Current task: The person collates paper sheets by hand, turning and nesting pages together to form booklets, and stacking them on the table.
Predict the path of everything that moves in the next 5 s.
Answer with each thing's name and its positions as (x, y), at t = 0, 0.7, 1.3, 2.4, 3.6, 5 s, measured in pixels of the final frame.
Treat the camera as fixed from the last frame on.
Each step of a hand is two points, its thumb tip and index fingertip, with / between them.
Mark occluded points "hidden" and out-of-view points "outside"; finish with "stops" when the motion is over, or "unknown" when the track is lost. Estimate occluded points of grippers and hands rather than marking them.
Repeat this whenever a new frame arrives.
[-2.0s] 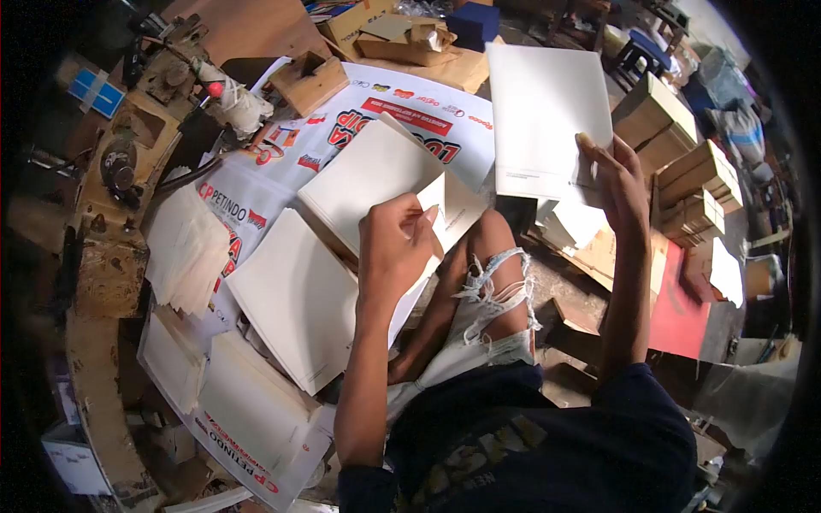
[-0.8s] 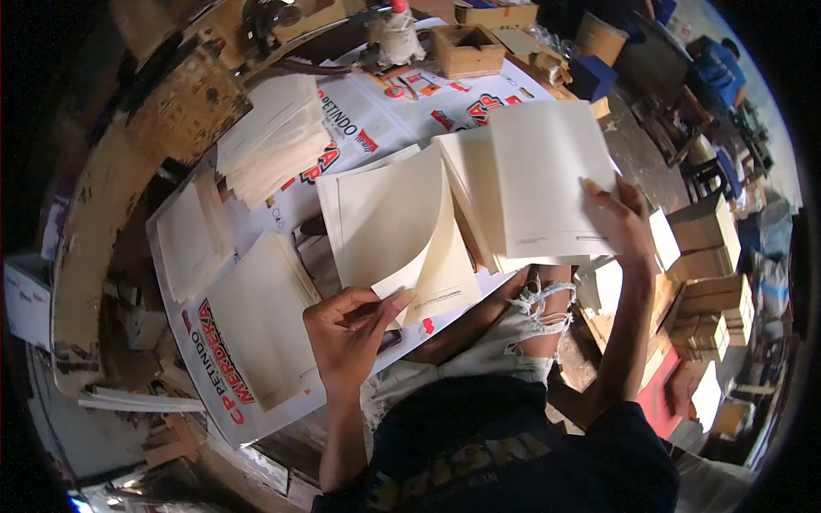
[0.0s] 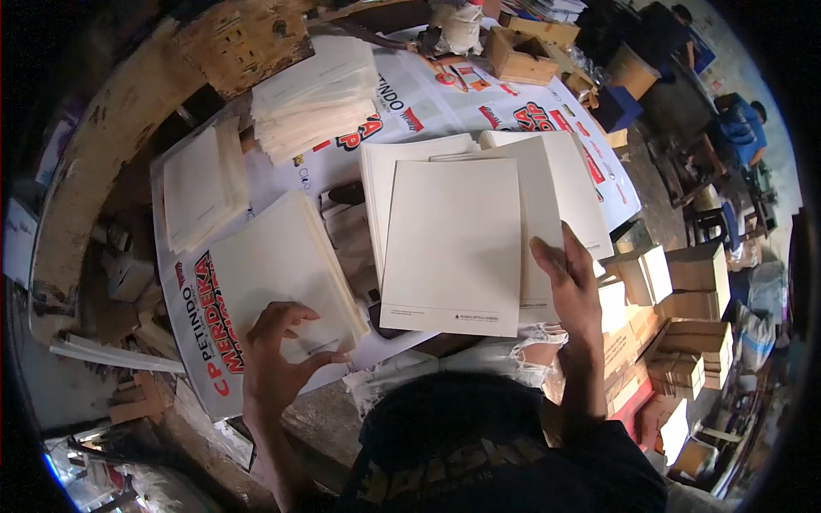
bundle of cream paper sheets: (481, 233) (388, 237) (216, 225) (203, 181) stops
bundle of cream paper sheets: hidden hidden (542, 204) (569, 195) (466, 219) (306, 272)
left hand: (334, 349)/(314, 317) (189, 380)/(185, 353) (173, 271)/(168, 261) (503, 287)/(487, 260) (296, 339)/(289, 338) (229, 315)/(211, 293)
right hand: (544, 244)/(555, 223) (444, 268)/(455, 222) (339, 326)/(331, 254) (608, 238)/(618, 224) (524, 255)/(531, 228) (395, 307)/(391, 243)

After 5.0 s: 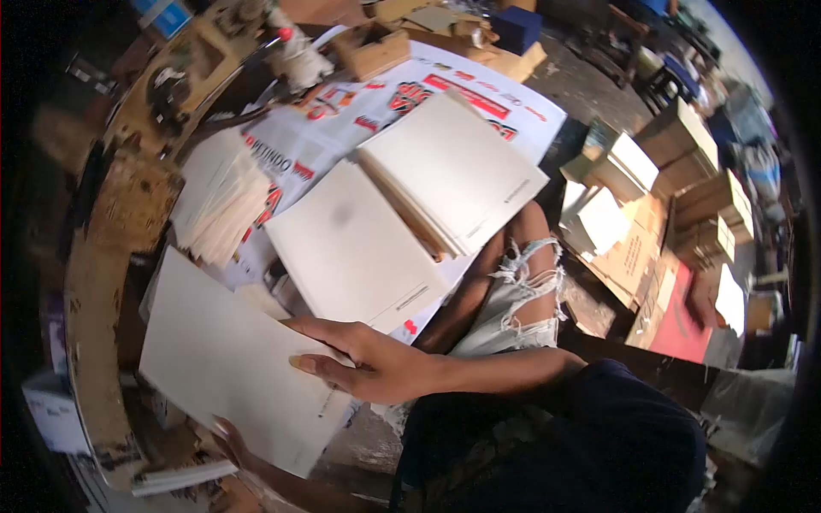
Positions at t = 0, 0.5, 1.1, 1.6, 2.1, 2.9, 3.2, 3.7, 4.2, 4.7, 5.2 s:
bundle of cream paper sheets: (244, 362) (528, 131) (600, 113) (521, 130) (463, 160) (366, 245) (295, 302) (235, 389) (183, 304) stops
left hand: (228, 408)/(214, 397) (422, 192)/(422, 176) (531, 209)/(501, 169) (465, 265)/(432, 230) (348, 311)/(345, 314) (277, 416)/(275, 418) (220, 461)/(222, 441) (218, 418)/(207, 411) (179, 337)/(158, 343) (413, 303)/(380, 264) (300, 355)/(286, 340)
right hand: (307, 363)/(280, 316) (594, 164)/(586, 145) (642, 145)/(637, 131) (571, 138)/(570, 119) (513, 154)/(509, 127) (401, 265)/(401, 220) (339, 319)/(322, 269) (293, 407)/(268, 369) (393, 352)/(375, 341) (519, 175)/(529, 150) (512, 180)/(511, 164)

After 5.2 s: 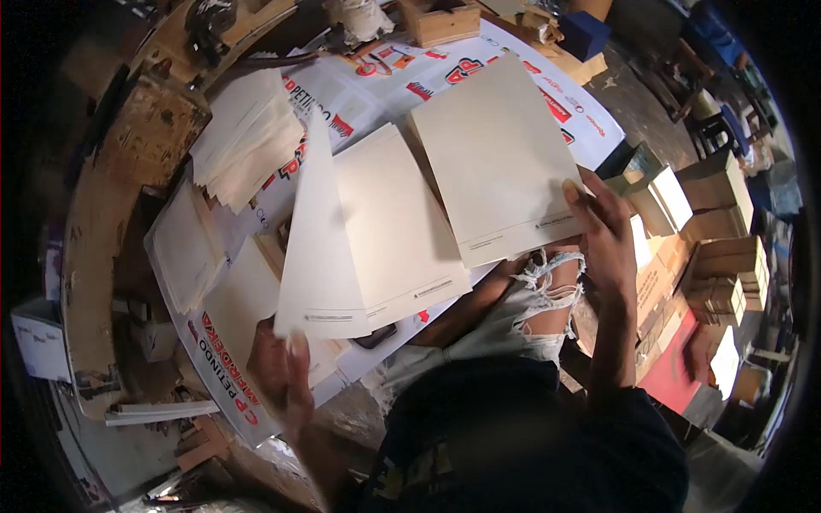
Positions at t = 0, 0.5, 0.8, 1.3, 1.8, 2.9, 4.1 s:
bundle of cream paper sheets: (498, 160) (398, 221) (367, 222) (251, 316) (341, 206) (583, 151) (414, 219)
left hand: (305, 331)/(293, 309) (291, 371)/(280, 366) (219, 398)/(228, 394) (238, 373)/(215, 362) (305, 316)/(264, 271) (558, 215)/(546, 197) (343, 377)/(282, 314)
right hand: (568, 192)/(568, 173) (449, 247)/(455, 219) (414, 260)/(430, 224) (301, 363)/(273, 319) (464, 265)/(430, 245) (623, 175)/(629, 154) (476, 234)/(483, 209)

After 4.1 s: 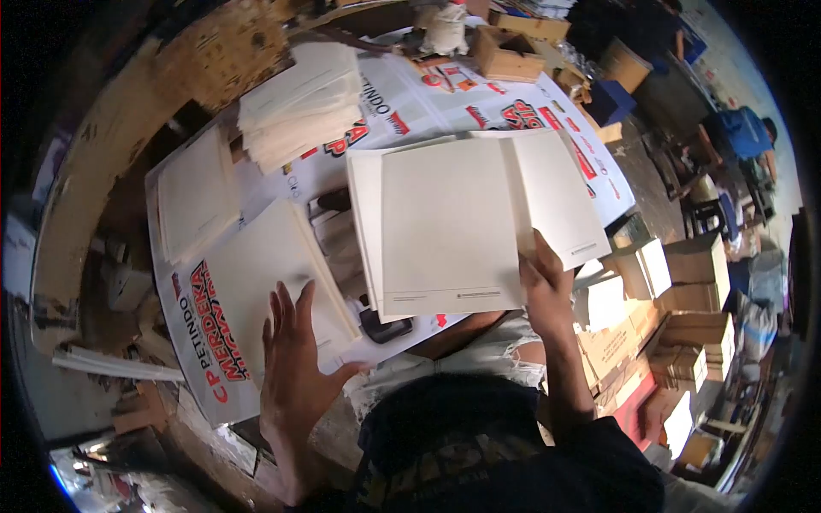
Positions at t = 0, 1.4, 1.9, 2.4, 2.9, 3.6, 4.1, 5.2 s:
bundle of cream paper sheets: (452, 228) (196, 192) (201, 176) (197, 189) stops
bundle of cream paper sheets: (564, 195) (564, 195) (564, 195) (563, 198) (568, 206) (442, 227) (427, 213) (264, 297)
left hand: (363, 364)/(315, 285) (164, 235)/(157, 234) (211, 206)/(181, 186) (478, 282)/(467, 267) (401, 303)/(389, 289) (330, 356)/(305, 311) (244, 347)/(241, 342) (241, 339)/(218, 322)
right hand: (515, 253)/(519, 235) (358, 344)/(350, 271) (590, 226)/(621, 204) (609, 230)/(613, 221) (623, 225)/(626, 214) (525, 244)/(526, 229) (478, 242)/(481, 219) (295, 323)/(294, 301)

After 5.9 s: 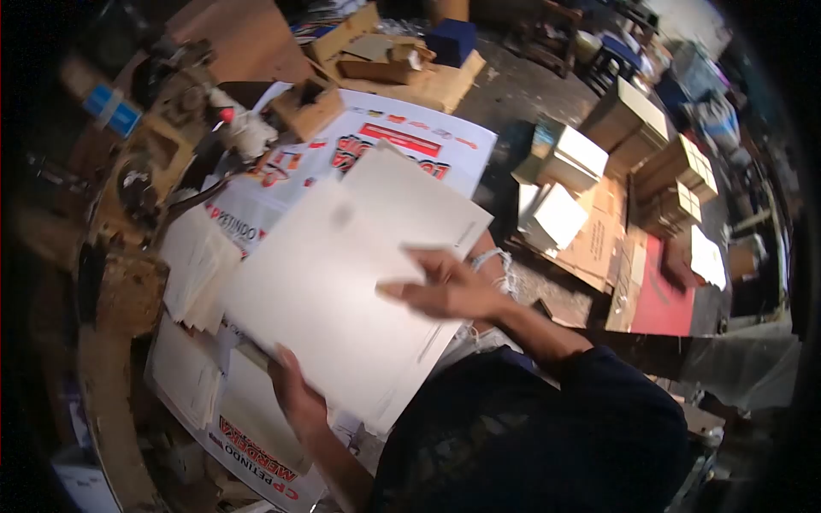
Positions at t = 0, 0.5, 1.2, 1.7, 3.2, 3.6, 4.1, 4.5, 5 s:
bundle of cream paper sheets: (344, 298) (533, 128) (409, 214) (337, 290) (253, 424) (175, 370) (182, 373) stops
bundle of cream paper sheets: hidden hidden hidden (378, 222) (378, 222) (378, 222) (378, 222) (375, 219) (358, 233)
left hand: (280, 338)/(276, 317) (466, 217)/(445, 210) (355, 335)/(348, 337) (329, 413)/(273, 389) (250, 456)/(231, 456) (172, 402)/(162, 397) (213, 365)/(194, 361) (369, 337)/(349, 324) (329, 416)/(288, 394)
right hand: (398, 284)/(380, 265) (572, 133)/(567, 123) (430, 197)/(437, 169) (366, 265)/(368, 236) (276, 420)/(251, 398) (302, 379)/(275, 366) (438, 209)/(444, 182) (441, 207)/(439, 194) (421, 237)/(415, 209)

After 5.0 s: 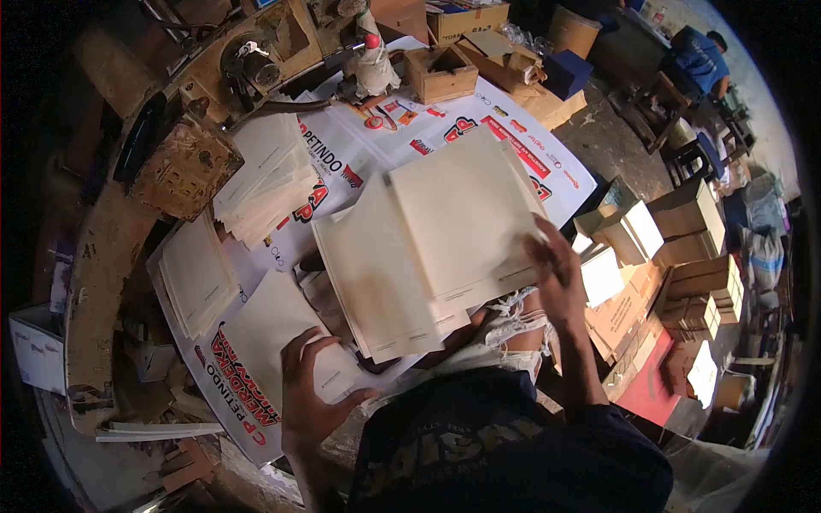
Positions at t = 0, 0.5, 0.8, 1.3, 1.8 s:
bundle of cream paper sheets: (468, 218) (394, 271) (375, 258) (284, 345) (270, 312)
left hand: (367, 385)/(334, 348) (309, 391)/(300, 387) (251, 414)/(255, 413) (275, 400)/(251, 385) (262, 364)/(208, 349)
right hand: (526, 249)/(529, 222) (442, 286)/(449, 260) (424, 286)/(430, 251) (320, 391)/(305, 353) (347, 314)/(338, 311)

